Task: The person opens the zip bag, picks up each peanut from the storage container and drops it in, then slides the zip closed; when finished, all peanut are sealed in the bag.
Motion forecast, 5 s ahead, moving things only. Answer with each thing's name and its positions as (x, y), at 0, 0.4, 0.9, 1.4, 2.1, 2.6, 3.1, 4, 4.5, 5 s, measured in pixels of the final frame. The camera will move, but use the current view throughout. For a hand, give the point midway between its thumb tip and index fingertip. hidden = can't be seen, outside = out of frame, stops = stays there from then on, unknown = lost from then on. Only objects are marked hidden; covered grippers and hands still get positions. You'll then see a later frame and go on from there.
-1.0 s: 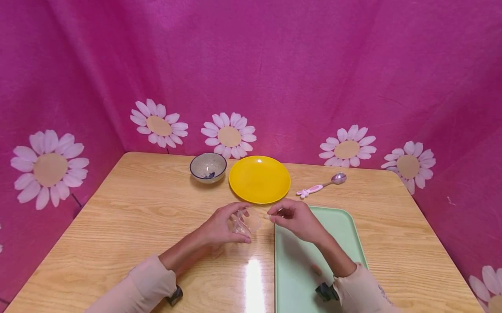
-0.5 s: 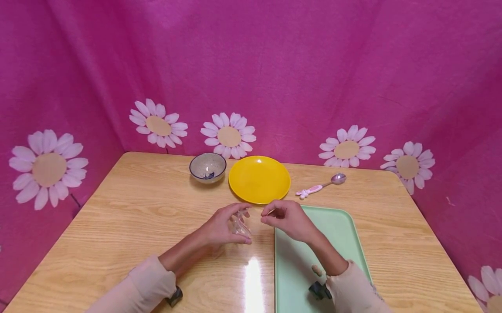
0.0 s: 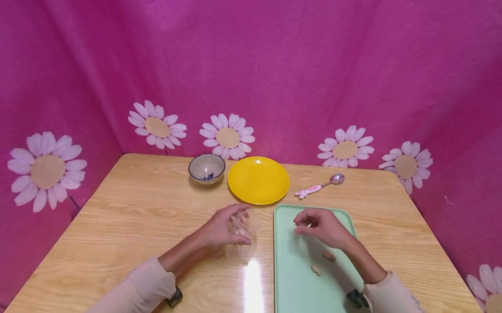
peanut in shell: (329, 256) (329, 256) (329, 256) (322, 242) (281, 217) (251, 220) hidden hidden hidden hidden
peanut in shell: (316, 270) (316, 270) (316, 270) (316, 270) (316, 270) (316, 270) (316, 270) (316, 270) (313, 262) (292, 229)
right hand: (296, 224) (316, 240) (329, 253) (322, 240) (284, 214) (257, 216) (277, 221) (312, 259) (311, 258) (292, 227)

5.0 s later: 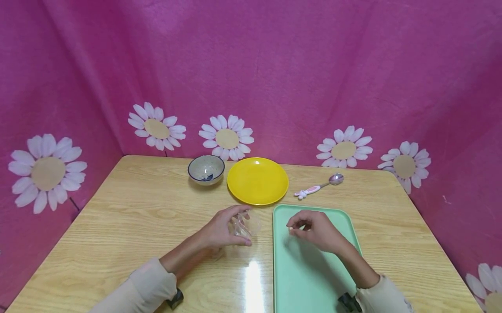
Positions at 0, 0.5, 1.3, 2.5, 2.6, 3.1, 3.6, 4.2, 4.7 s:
peanut in shell: (291, 229) (259, 217) hidden hidden hidden hidden hidden hidden hidden
left hand: (255, 221) (256, 222) (257, 217) (238, 212) (237, 213) (241, 213) (246, 214) (250, 216) (237, 217)
right hand: (291, 227) (261, 215) (255, 233) (267, 214) (266, 214) (261, 214) (255, 214) (252, 216) (262, 217)

